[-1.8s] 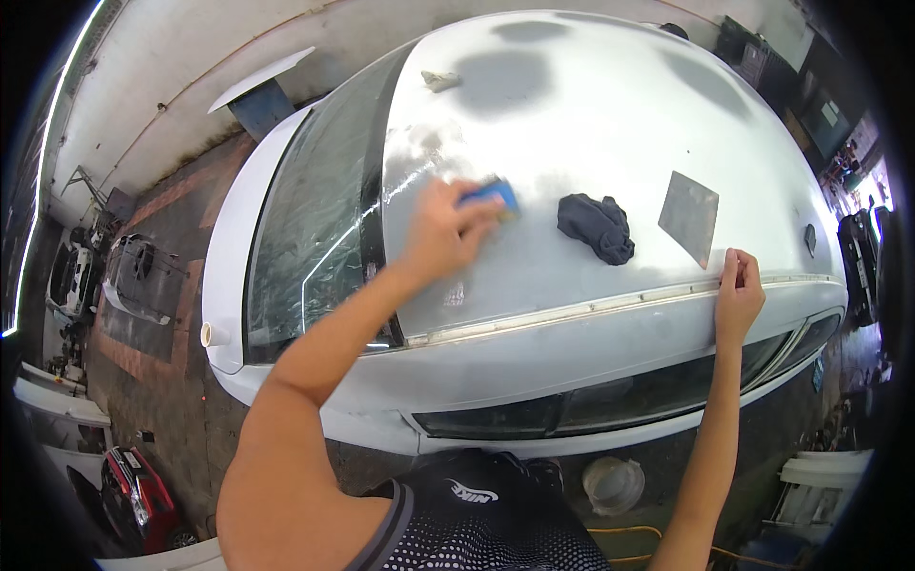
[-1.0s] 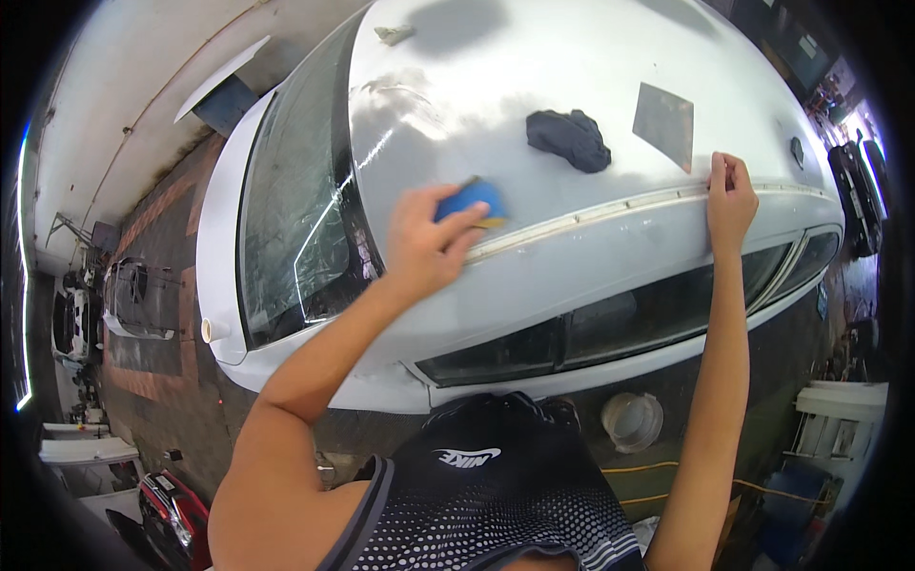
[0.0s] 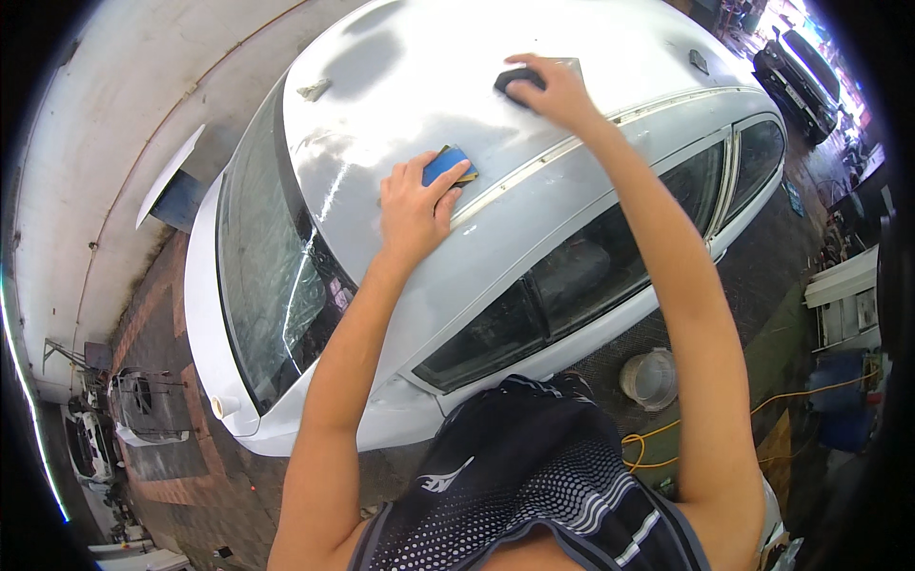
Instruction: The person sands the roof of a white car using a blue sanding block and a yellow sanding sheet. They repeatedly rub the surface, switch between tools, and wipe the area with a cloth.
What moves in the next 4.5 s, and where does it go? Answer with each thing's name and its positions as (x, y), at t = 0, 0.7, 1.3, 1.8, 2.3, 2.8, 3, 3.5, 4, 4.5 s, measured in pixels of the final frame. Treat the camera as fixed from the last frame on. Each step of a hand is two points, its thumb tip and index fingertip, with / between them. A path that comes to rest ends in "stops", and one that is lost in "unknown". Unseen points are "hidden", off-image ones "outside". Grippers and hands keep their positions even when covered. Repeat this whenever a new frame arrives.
blue sanding block: (446, 167) (398, 199) (386, 224) (456, 176) (448, 185) (405, 213) (368, 158) (435, 167) (329, 142) (327, 146)
yellow sanding sheet with dark abrasive side: (463, 177) (416, 207) (404, 236) (411, 233) (418, 229) (425, 225) (434, 211) (455, 176) hidden hidden
dark cloth: (518, 84) (432, 140) (563, 66) stops
left hand: (455, 193)/(464, 166) (412, 224)/(416, 197) (401, 249)/(402, 225) (469, 204)/(479, 182) (467, 212)/(474, 191) (417, 229)/(420, 208) (386, 178)/(380, 160) (450, 189)/(460, 169) (341, 147)/(335, 135) (334, 151)/(327, 139)
right hand: (506, 90)/(508, 71) (422, 150)/(430, 130) (559, 64)/(577, 36) (618, 94)/(634, 107) (618, 91)/(633, 106) (623, 87)/(637, 102) (613, 87)/(624, 102) (627, 90)/(638, 105) (614, 86)/(624, 100) (619, 85)/(627, 96)

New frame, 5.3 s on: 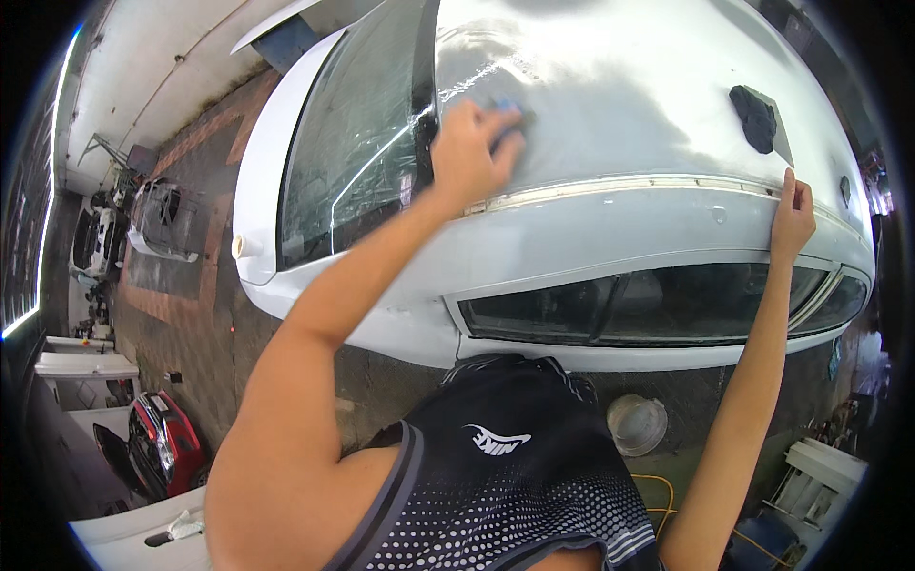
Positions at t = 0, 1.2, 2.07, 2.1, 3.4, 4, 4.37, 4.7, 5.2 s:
blue sanding block: (505, 114) (459, 95) (451, 76) (443, 62) (429, 29) (442, 15) (473, 24) (518, 40) (506, 42)
left hand: (515, 140)/(512, 116) (471, 119)/(471, 95) (464, 105)/(462, 84) (456, 79)/(450, 61) (435, 37)/(427, 29) (450, 25)/(443, 16) (473, 40)/(475, 27) (518, 60)/(523, 47) (504, 66)/(512, 48)
right hand: (788, 169)/(787, 182) (785, 163)/(786, 174) (787, 183)/(786, 193) (787, 181)/(785, 190) (783, 170)/(781, 180) (784, 178)/(782, 186) (791, 195)/(787, 205) (785, 190)/(782, 198) (784, 185)/(781, 194)

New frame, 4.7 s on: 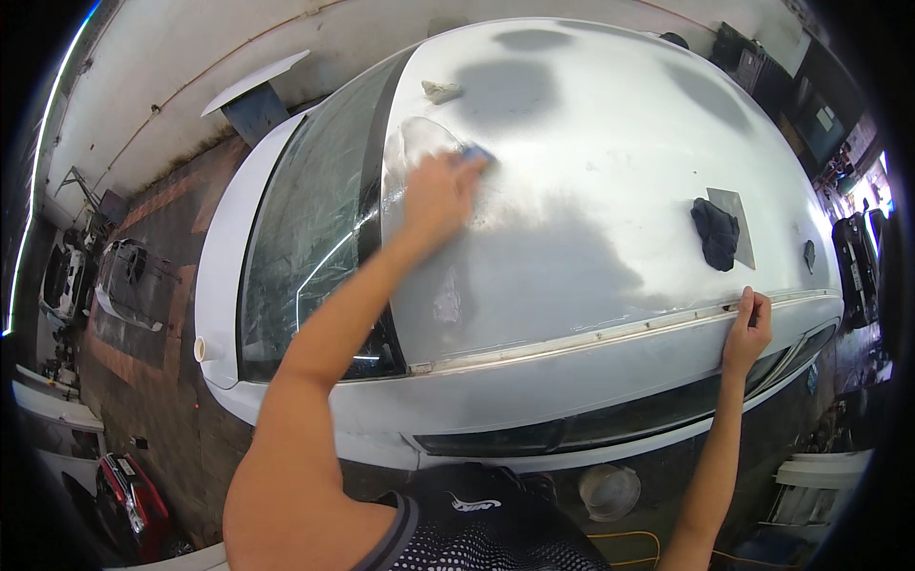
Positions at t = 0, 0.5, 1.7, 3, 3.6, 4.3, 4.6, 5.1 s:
blue sanding block: (473, 157) (461, 162) (515, 256) (340, 344) (473, 289) (460, 270) (470, 326) (390, 176)
yellow sanding sheet with dark abrasive side: hidden hidden hidden (357, 360) (508, 331) (658, 252) (660, 245) (652, 251)
left hand: (473, 182)/(479, 165) (457, 191)/(466, 169) (517, 288)/(529, 266) (337, 340)/(339, 321) (492, 317)/(474, 277) (435, 291)/(443, 268) (444, 348)/(454, 321) (393, 199)/(377, 184)
right hand: (748, 292)/(744, 298) (747, 288)/(744, 295) (750, 290)/(748, 298) (715, 281)/(713, 282) (538, 279)/(521, 266) (713, 249)/(704, 235) (713, 243)/(704, 230) (704, 244)/(701, 232)

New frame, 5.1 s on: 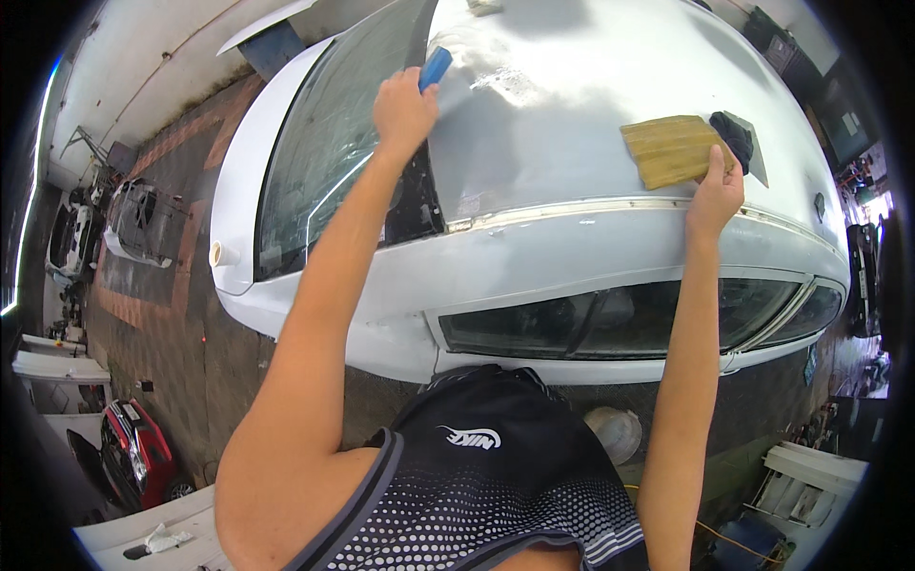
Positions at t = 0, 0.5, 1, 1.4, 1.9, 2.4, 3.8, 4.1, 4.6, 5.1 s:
blue sanding block: (433, 69) (531, 175) (543, 238) (656, 313) (660, 315) (628, 271) (577, 222) (576, 229) (540, 218) (542, 155)
yellow sanding sheet with dark abrasive side: (672, 151) (675, 152) (700, 265) (660, 338) (665, 342) (647, 285) (564, 190) (574, 191) (513, 180) (533, 138)
left hand: (434, 88)/(420, 76) (504, 184)/(518, 160) (548, 239)/(548, 218) (631, 339)/(656, 299) (637, 347)/(662, 313) (612, 310)/(632, 269) (563, 246)/(553, 190) (556, 262)/(544, 212) (499, 171)/(509, 144) (521, 189)/(531, 131)
right hand: (718, 147)/(715, 141) (710, 146)/(719, 137) (745, 279)/(731, 250) (677, 330)/(675, 312) (669, 338)/(671, 319) (656, 288)/(646, 265) (580, 227)/(613, 198) (583, 228)/(612, 201) (545, 218)/(561, 176) (533, 154)/(543, 163)

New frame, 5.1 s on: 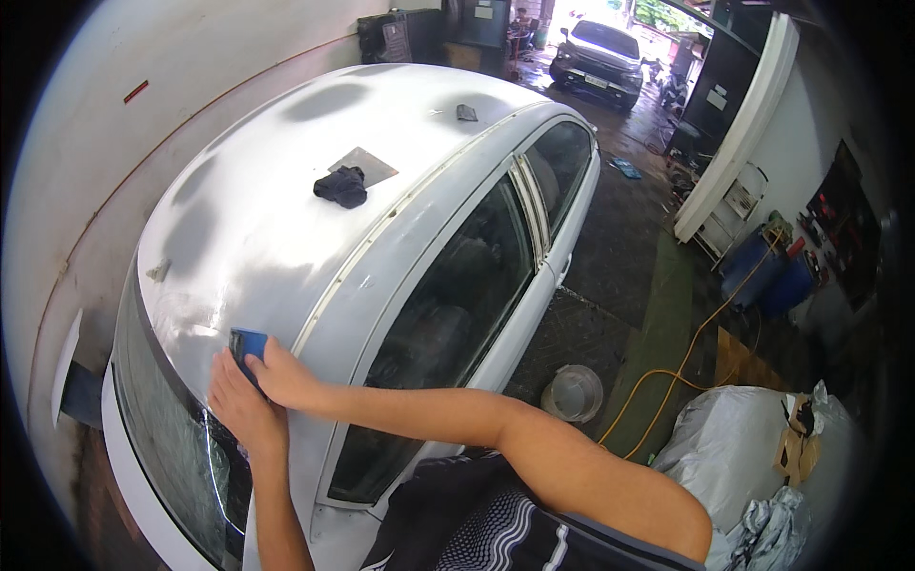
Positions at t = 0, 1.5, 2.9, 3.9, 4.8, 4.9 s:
blue sanding block: (250, 350) (238, 353) (186, 336) (204, 340) (230, 362) (184, 344)
dark cloth: (340, 186) (212, 310) (261, 251) (267, 247) (273, 248) (263, 250)
left hand: (260, 383)/(224, 350) (251, 363)/(241, 342) (195, 337)/(187, 333) (213, 343)/(206, 337) (240, 362)/(229, 351) (194, 344)/(185, 337)
right hand: (246, 354)/(262, 349) (207, 319)/(216, 304) (263, 255)/(255, 245) (270, 251)/(262, 240) (273, 248)/(268, 237) (266, 254)/(260, 243)

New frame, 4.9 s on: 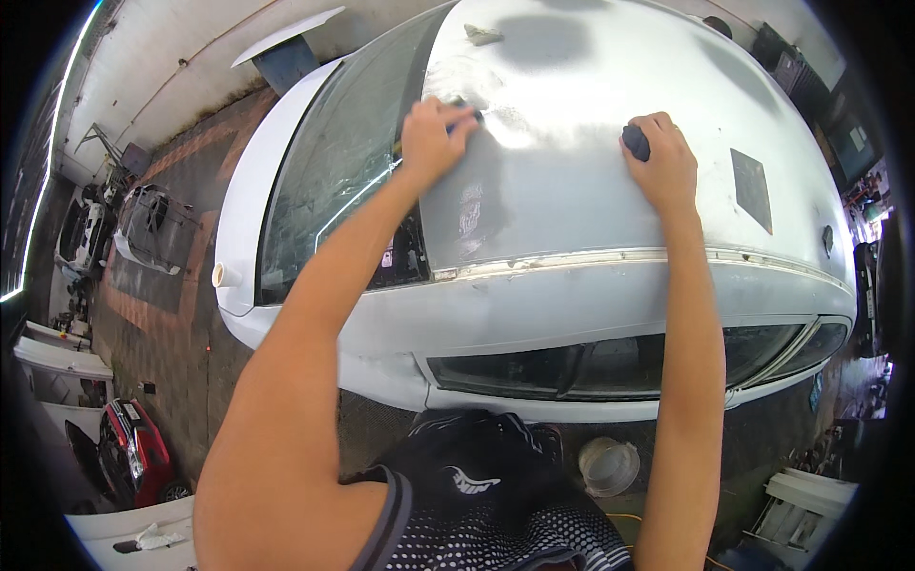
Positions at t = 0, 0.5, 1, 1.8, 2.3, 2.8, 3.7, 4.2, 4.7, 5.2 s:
blue sanding block: (463, 116) (458, 105) (471, 100) (457, 102) (503, 132) (494, 170) (531, 127) (444, 84) (460, 86) hidden
yellow sanding sheet with dark abrasive side: hidden hidden hidden hidden hidden (507, 180) hidden hidden hidden (370, 295)
dark cloth: (636, 141) (631, 134) (634, 136) (630, 136) (645, 144) (643, 147) (644, 152) (627, 134) (658, 131) (648, 162)
left hand: (473, 126)/(469, 111) (466, 109)/(460, 97) (472, 103)/(466, 95) (465, 111)/(459, 101) (521, 146)/(516, 132) (510, 186)/(510, 171) (524, 125)/(521, 112) (448, 84)/(439, 81) (470, 89)/(456, 80) (342, 261)/(355, 254)
right hand: (629, 143)/(635, 130) (624, 139)/(628, 119) (627, 138)/(633, 121) (625, 140)/(631, 124) (636, 143)/(641, 128) (637, 146)/(644, 132) (634, 154)/(640, 135) (619, 136)/(626, 116) (646, 123)/(659, 120) (494, 135)/(519, 102)

